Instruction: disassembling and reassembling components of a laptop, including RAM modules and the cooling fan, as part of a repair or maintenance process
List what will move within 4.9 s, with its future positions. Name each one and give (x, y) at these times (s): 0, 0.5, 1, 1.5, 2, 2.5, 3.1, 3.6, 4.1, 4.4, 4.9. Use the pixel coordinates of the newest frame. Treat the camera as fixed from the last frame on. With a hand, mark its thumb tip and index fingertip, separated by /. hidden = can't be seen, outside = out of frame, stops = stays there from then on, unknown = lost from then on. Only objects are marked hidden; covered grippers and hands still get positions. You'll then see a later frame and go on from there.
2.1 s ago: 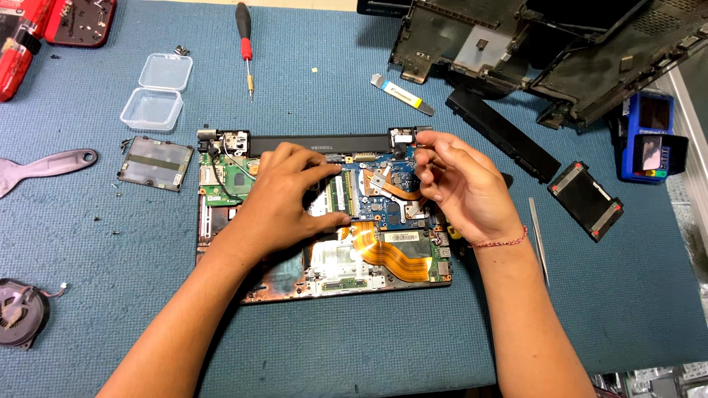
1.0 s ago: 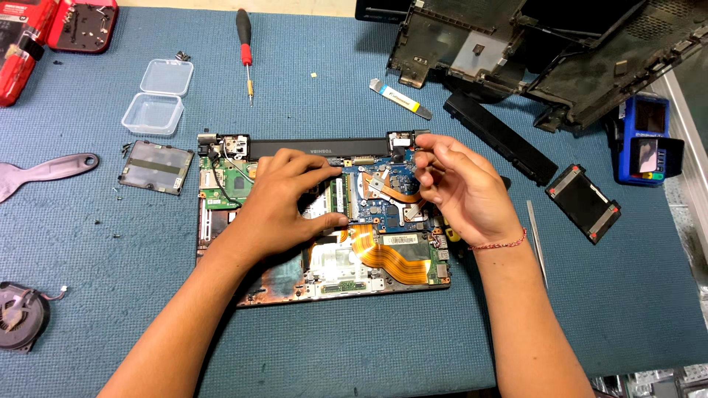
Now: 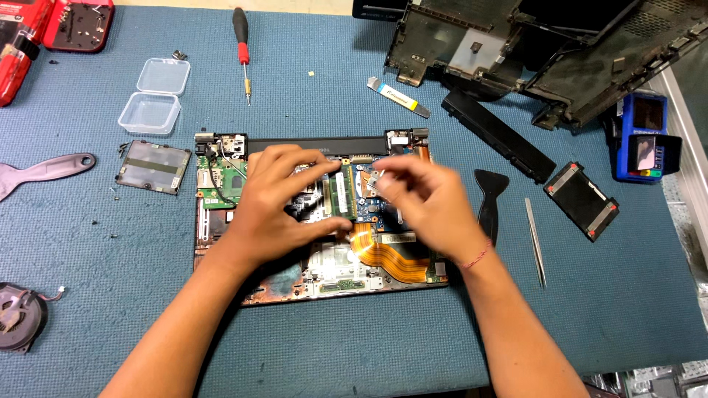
green RAM module: (341, 195) (351, 202) (350, 181) (352, 205) (340, 192) stops
left hand: (349, 221)/(336, 164) (347, 214)/(341, 182) (336, 197)/(333, 191) (342, 231)/(348, 175) (331, 217)/(336, 154) (330, 221)/(337, 161) (338, 223)/(334, 162) (329, 217)/(332, 167) (329, 218)/(333, 165) (328, 219)/(331, 162) (329, 211)/(328, 166)
right hand: (378, 183)/(374, 165) (353, 212)/(346, 218) (342, 213)/(369, 155) (355, 230)/(349, 173) (376, 194)/(405, 123) (377, 193)/(401, 125) (373, 194)/(390, 134) (373, 197)/(384, 140) (373, 197)/(382, 143) (374, 199)/(379, 147) (374, 197)/(379, 149)

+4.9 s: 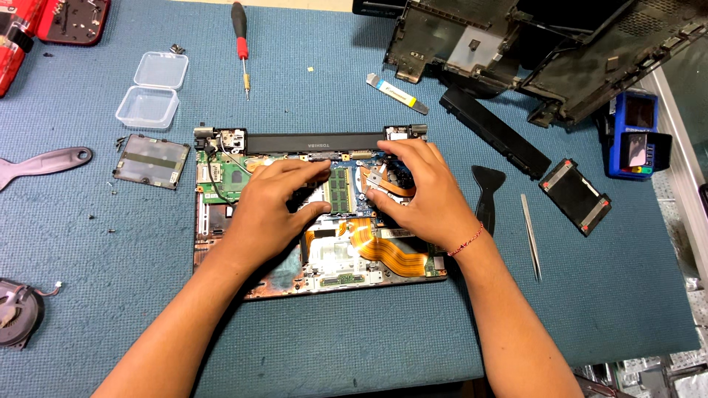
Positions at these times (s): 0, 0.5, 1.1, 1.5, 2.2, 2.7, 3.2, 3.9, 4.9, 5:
left hand: (327, 206)/(326, 162) (328, 205)/(328, 163) (331, 209)/(328, 165) (334, 222)/(332, 158) (331, 217)/(335, 157) (331, 216)/(329, 151) (336, 218)/(333, 157) (334, 221)/(333, 161) (329, 208)/(331, 165) (329, 208)/(331, 166)

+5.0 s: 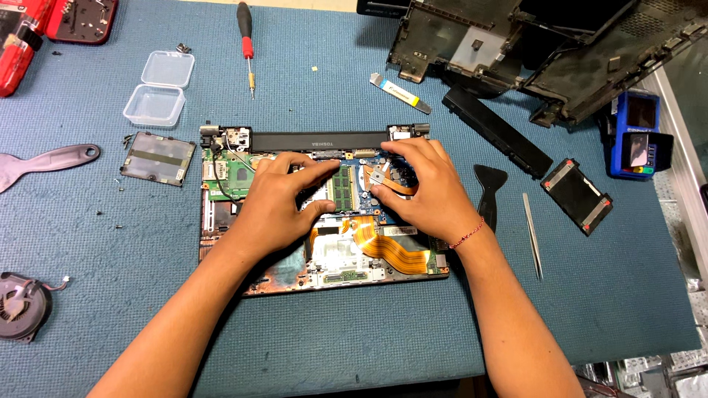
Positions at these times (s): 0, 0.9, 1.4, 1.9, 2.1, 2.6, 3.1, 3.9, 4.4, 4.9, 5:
left hand: (333, 206)/(335, 164) (329, 205)/(333, 189) (334, 207)/(336, 183) (332, 222)/(333, 164) (331, 216)/(334, 159) (329, 215)/(335, 161) (328, 214)/(337, 161) (335, 213)/(343, 188) (330, 196)/(337, 176) (338, 192)/(336, 169) (338, 192)/(337, 170)
right hand: (379, 190)/(382, 147) (375, 193)/(379, 150) (375, 193)/(378, 151) (377, 191)/(382, 150) (377, 190)/(382, 148) (377, 190)/(382, 148) (378, 189)/(381, 147) (376, 191)/(380, 149) (372, 193)/(375, 153) (358, 218)/(363, 163) (355, 217)/(360, 168)

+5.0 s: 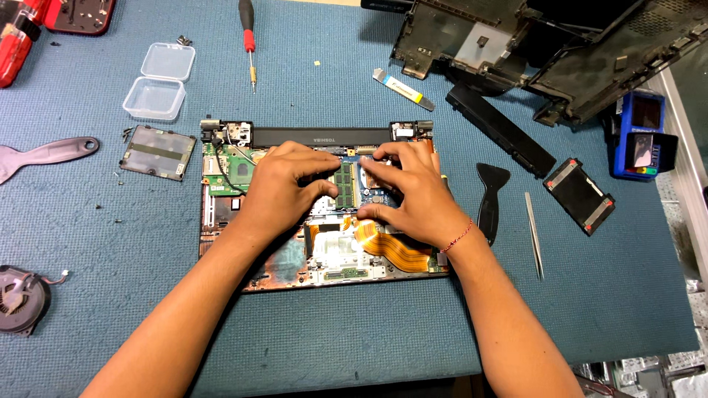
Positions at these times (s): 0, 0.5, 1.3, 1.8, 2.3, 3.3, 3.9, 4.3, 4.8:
left hand: (340, 188)/(339, 166) (342, 189)/(342, 169) (336, 200)/(339, 179) (332, 208)/(336, 174) (305, 180)/(294, 154) (131, 125)/(136, 123) (97, 136)/(84, 131) (86, 207)/(92, 197) (31, 205)/outside
right hand: (357, 213)/(363, 164) (354, 213)/(358, 171) (358, 215)/(360, 167) (358, 214)/(361, 168) (368, 202)/(371, 158) (379, 190)/(382, 147) stops

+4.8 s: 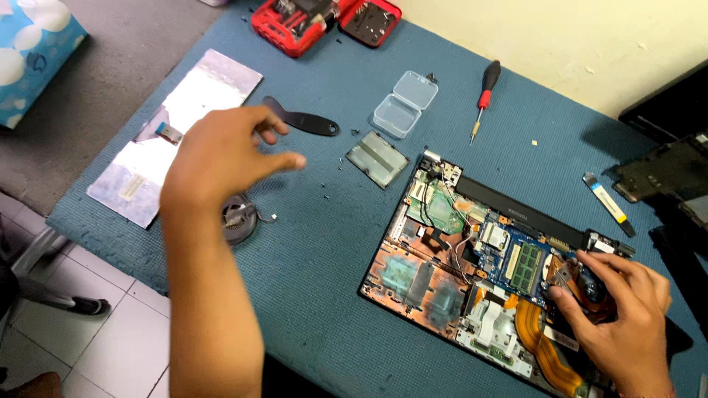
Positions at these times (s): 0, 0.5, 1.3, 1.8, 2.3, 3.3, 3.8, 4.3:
black cooling fan: (237, 219) (241, 216) (458, 292) (467, 289) (380, 261) outside outside outside
left hand: (303, 165)/(285, 136) (250, 248)/(237, 183) (450, 316)/(508, 260) (468, 325)/(521, 269) (346, 222)/(391, 198) (521, 327)/(499, 332) outside (641, 325)/(660, 327)
right hand: (558, 291)/(581, 254) (560, 287)/(585, 252) (543, 293)/(562, 262) (498, 312)/(495, 272) (408, 303)/(398, 283) outside outside outside

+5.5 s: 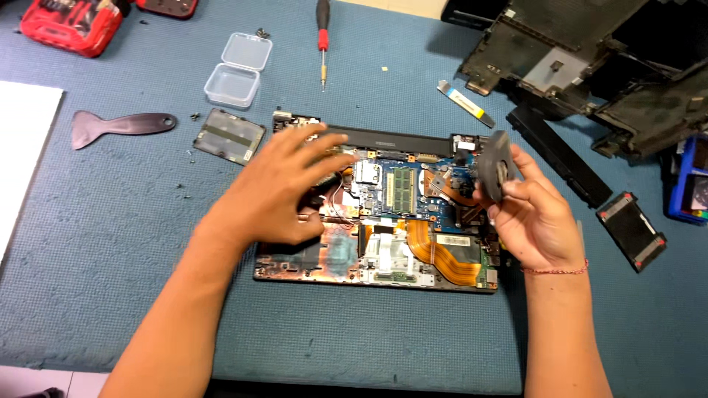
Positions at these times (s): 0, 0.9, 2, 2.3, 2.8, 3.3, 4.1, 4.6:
black cooling fan: (496, 167) (448, 196) (321, 220) (323, 220) (323, 219) (383, 219) (457, 265) (477, 268)
white and black antenna wires: (332, 195) (222, 104) (234, 100) (233, 99) stops
left hand: (321, 218)/(356, 159) (235, 96)/(246, 106) (241, 96)/(245, 107) stops
right hand: (508, 188)/(504, 150) (432, 225)/(450, 169) (321, 252)/(324, 192) (345, 242)/(361, 172) (301, 250)/(335, 192) (367, 261)/(384, 187) (448, 292)/(475, 223) (477, 299)/(484, 236)

